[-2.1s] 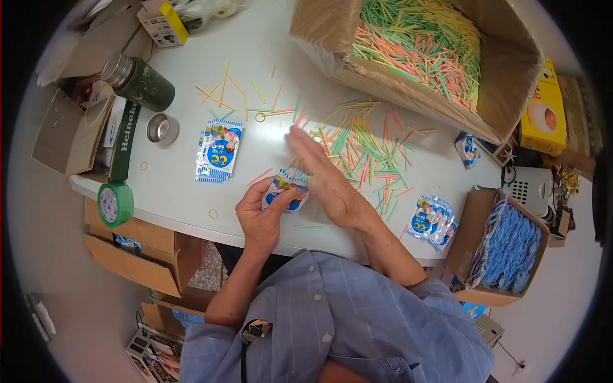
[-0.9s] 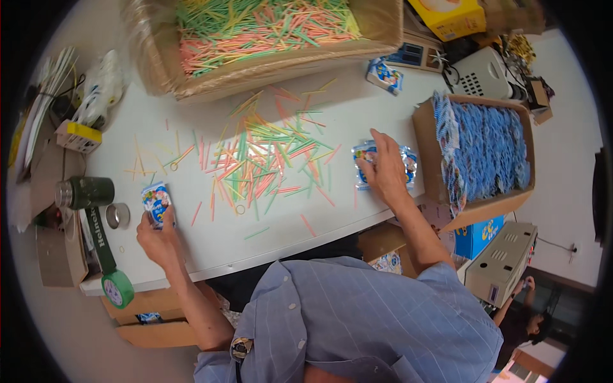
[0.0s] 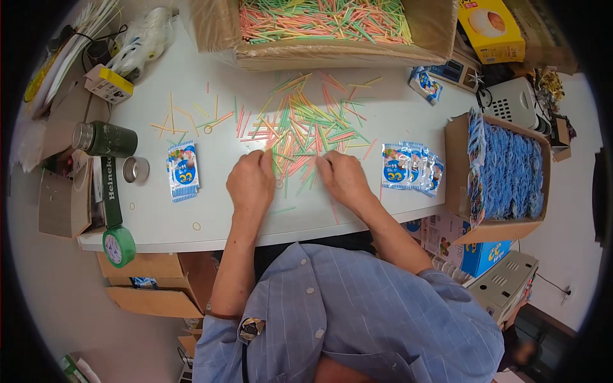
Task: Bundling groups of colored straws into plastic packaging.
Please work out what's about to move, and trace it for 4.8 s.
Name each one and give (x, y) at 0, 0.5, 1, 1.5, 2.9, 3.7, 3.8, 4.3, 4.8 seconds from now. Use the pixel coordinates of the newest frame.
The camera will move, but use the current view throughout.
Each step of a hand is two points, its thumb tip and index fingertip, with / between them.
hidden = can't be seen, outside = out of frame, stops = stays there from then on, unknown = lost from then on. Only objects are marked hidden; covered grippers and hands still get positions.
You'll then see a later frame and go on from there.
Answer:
blue and white plastic packet: (184, 168) (184, 168) (184, 168) (184, 168) (183, 167) (174, 168) (174, 172) (230, 174) (239, 175)
bundle of colored straws: hidden (296, 155) (292, 159) (290, 143) (242, 154) (248, 140) (254, 136) (250, 114) (241, 141)
left hand: (271, 155)/(261, 161) (289, 159)/(282, 156) (282, 154)/(277, 144) (279, 155)/(268, 137) (191, 166)/(168, 170) (170, 169)/(169, 171) (174, 172)/(176, 172) (229, 177)/(236, 177) (238, 173)/(244, 170)
right hand: (320, 161)/(327, 164) (296, 151)/(310, 169) (291, 152)/(309, 163) (292, 147)/(297, 143) (235, 161)/(234, 157) (239, 138)/(237, 142) (251, 119)/(244, 125) (263, 86)/(246, 91) (249, 118)/(235, 130)

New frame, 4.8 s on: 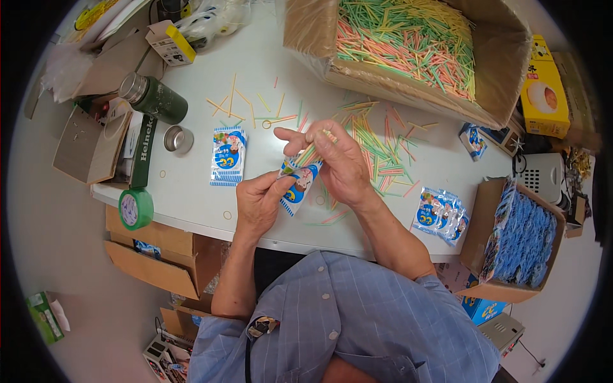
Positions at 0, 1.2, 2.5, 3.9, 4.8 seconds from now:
blue and white plastic packet: (298, 184) (417, 209) stops
bundle of colored straws: hidden hidden (335, 148) (326, 155) (300, 153)
left hand: (291, 178)/(296, 177) (216, 161)/(198, 157) (327, 152)/(327, 152) (258, 145)/(258, 130) (228, 147)/(219, 152)
right hand: (326, 133)/(307, 139) (417, 191)/(419, 182) (332, 142)/(347, 148) (318, 153)/(310, 159) (293, 156)/(289, 148)

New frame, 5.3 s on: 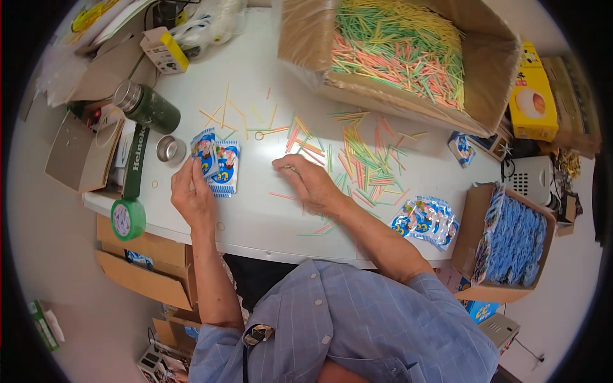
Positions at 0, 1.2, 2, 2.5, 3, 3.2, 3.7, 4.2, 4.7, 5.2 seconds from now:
blue and white plastic packet: (204, 153) (209, 161) (282, 180) (306, 205) (302, 198) (309, 202) (309, 201) (299, 198) (381, 213) (404, 225)
bundle of colored straws: (292, 169) (324, 161) (340, 156) (331, 154) (335, 153) (333, 154) (322, 167) hidden hidden hidden
left hand: (199, 163)/(195, 159) (198, 167)/(199, 164) (279, 184)/(284, 182) (302, 202)/(307, 203) (295, 197)/(300, 198) (302, 201)/(307, 205) (302, 200)/(308, 199) (296, 191)/(294, 180) (226, 171)/(205, 169) (214, 161)/(197, 163)
right hand: (285, 173)/(280, 165) (330, 146)/(322, 144) (350, 138)/(341, 134) (342, 139)/(332, 129) (348, 136)/(337, 128) (343, 138)/(334, 129) (326, 157)/(316, 148) (302, 183)/(296, 161) (377, 201)/(378, 189) (387, 218)/(404, 201)

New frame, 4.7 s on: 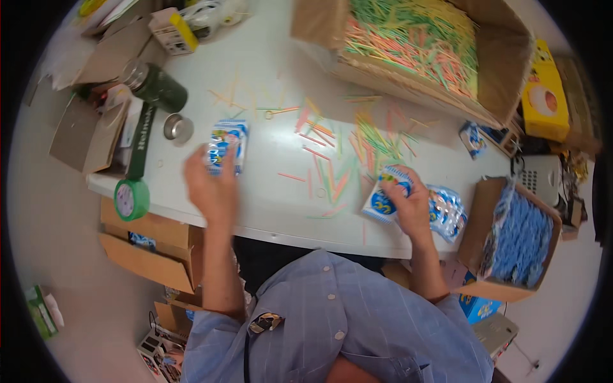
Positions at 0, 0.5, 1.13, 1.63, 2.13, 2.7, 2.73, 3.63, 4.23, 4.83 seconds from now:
blue and white plastic packet: (387, 194) (416, 210) (439, 203) (432, 194) stops
blue and white plastic packet: (227, 146) (233, 145) (227, 147) (230, 163) (233, 159) (340, 97) (338, 96) (261, 129) (295, 150) (309, 168)
bundle of colored straws: hidden hidden hidden (361, 131) (368, 109) (343, 144) (343, 143) (350, 122) stops
left hand: (226, 153)/(205, 150) (214, 144)/(197, 145) (211, 143)/(200, 147) (213, 159)/(214, 162) (227, 157)/(227, 158) (329, 85)/(333, 93) (329, 84)/(333, 93) (242, 124)/(250, 117) (294, 150)/(298, 154) (302, 165)/(311, 170)
right hand: (382, 183)/(383, 171) (392, 202)/(409, 186) (418, 194)/(435, 179) (354, 143)/(378, 120) (367, 126)/(372, 116) (336, 131)/(332, 148) (337, 128)/(329, 145) (342, 120)/(339, 118) (364, 109)/(352, 109) (364, 108)/(351, 102)

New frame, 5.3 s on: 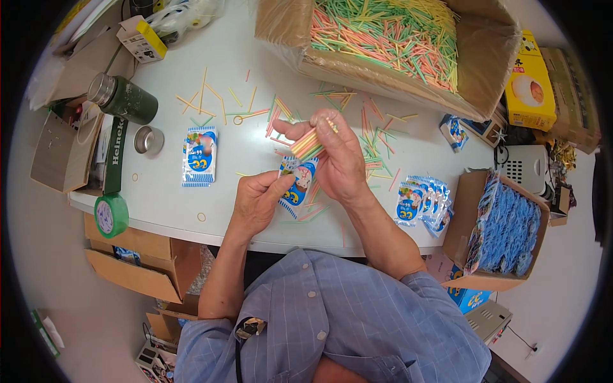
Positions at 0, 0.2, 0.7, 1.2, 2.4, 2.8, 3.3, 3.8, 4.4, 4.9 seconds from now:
blue and white plastic packet: (297, 183) (296, 185) (298, 186) (298, 184) (344, 183) (409, 203) stops
blue and white plastic packet: (199, 155) (199, 155) (199, 155) (199, 155) (199, 155) (195, 154) (191, 148) (167, 146) (182, 148) (188, 146)
left hand: (291, 179)/(300, 181) (289, 177)/(298, 180) (290, 178)/(298, 176) (291, 177)/(299, 176) (234, 154)/(218, 153) (193, 150)/(183, 155) (180, 152)/(175, 150) (161, 157)/(175, 158) (170, 160)/(184, 162) (174, 160)/(189, 165)
right hand: (325, 120)/(310, 119) (323, 127)/(309, 127) (322, 125)/(309, 129) (314, 129)/(302, 133) (349, 183)/(350, 170) (409, 202)/(424, 190) (427, 60)/(426, 55) (428, 69)/(437, 74) (442, 82)/(439, 73) (432, 81)/(433, 75)

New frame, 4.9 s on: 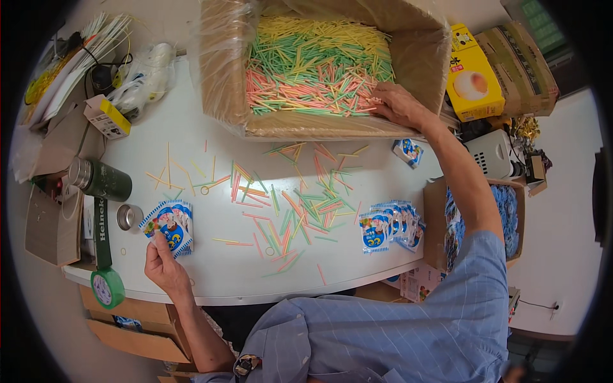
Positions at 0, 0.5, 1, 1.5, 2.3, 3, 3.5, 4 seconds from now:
blue and white plastic packet: (167, 228) (170, 228) (235, 225) (163, 233) (215, 243) (246, 252) (241, 253) (309, 227)
bundle of mostly pink straws: (377, 101) (391, 97) (291, 245) (244, 201) (258, 193) (246, 214) hidden hidden
left hand: (157, 236)/(170, 237) (159, 231)/(169, 229) (220, 221)/(227, 215) (158, 230)/(158, 222) (209, 237)/(217, 235) (239, 246)/(247, 241) (242, 242)/(241, 230) (183, 227)/(166, 226)
right hand: (375, 110)/(375, 104) (385, 75)/(383, 83) (279, 231)/(278, 249) (238, 215)/(233, 220) (259, 178)/(247, 183) (246, 205)/(234, 210) (237, 232)/(218, 213) (306, 216)/(304, 205)

